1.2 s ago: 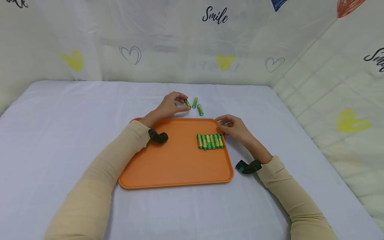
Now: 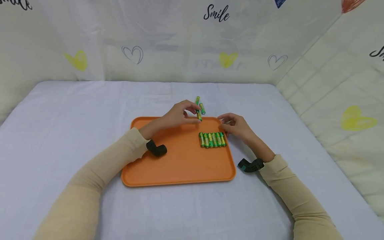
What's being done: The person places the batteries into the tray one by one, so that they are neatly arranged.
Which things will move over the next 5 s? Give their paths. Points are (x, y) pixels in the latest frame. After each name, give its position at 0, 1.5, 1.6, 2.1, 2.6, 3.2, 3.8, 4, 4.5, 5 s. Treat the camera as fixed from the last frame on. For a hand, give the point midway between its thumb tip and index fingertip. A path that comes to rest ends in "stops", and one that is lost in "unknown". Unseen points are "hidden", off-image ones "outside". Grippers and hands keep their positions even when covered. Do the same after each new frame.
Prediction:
green and yellow battery: (199, 115) (198, 138) stops
left hand: (205, 116) (205, 138) (204, 138) (204, 139) (205, 136) (205, 128) (200, 114) (199, 112) (201, 109) (201, 107)

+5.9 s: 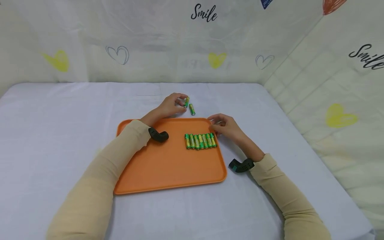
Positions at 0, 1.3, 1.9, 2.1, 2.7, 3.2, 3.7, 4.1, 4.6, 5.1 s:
green and yellow battery: (187, 102) (185, 104) (185, 105) (184, 106) (182, 109) (185, 111) (187, 121) (186, 130) (184, 137) (184, 141)
left hand: (192, 103) (191, 104) (190, 105) (189, 106) (187, 108) (190, 111) (193, 121) (192, 130) (190, 138) (190, 141)

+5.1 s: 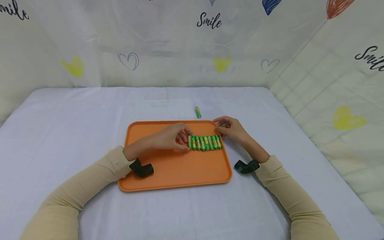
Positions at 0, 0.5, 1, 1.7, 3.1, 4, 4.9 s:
left hand: (195, 142) (195, 143) (197, 139) (199, 133) (203, 115) (204, 111) (203, 112)

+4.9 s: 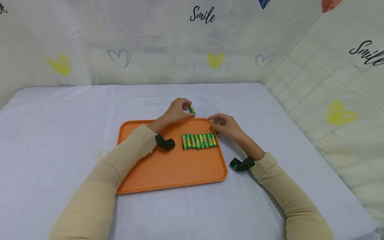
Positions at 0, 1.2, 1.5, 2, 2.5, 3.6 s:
green and yellow battery: (191, 109) (185, 112) (184, 113) (180, 118) (183, 125) (180, 144)
left hand: (198, 110) (191, 111) (189, 113) (187, 118) (189, 126) (187, 145)

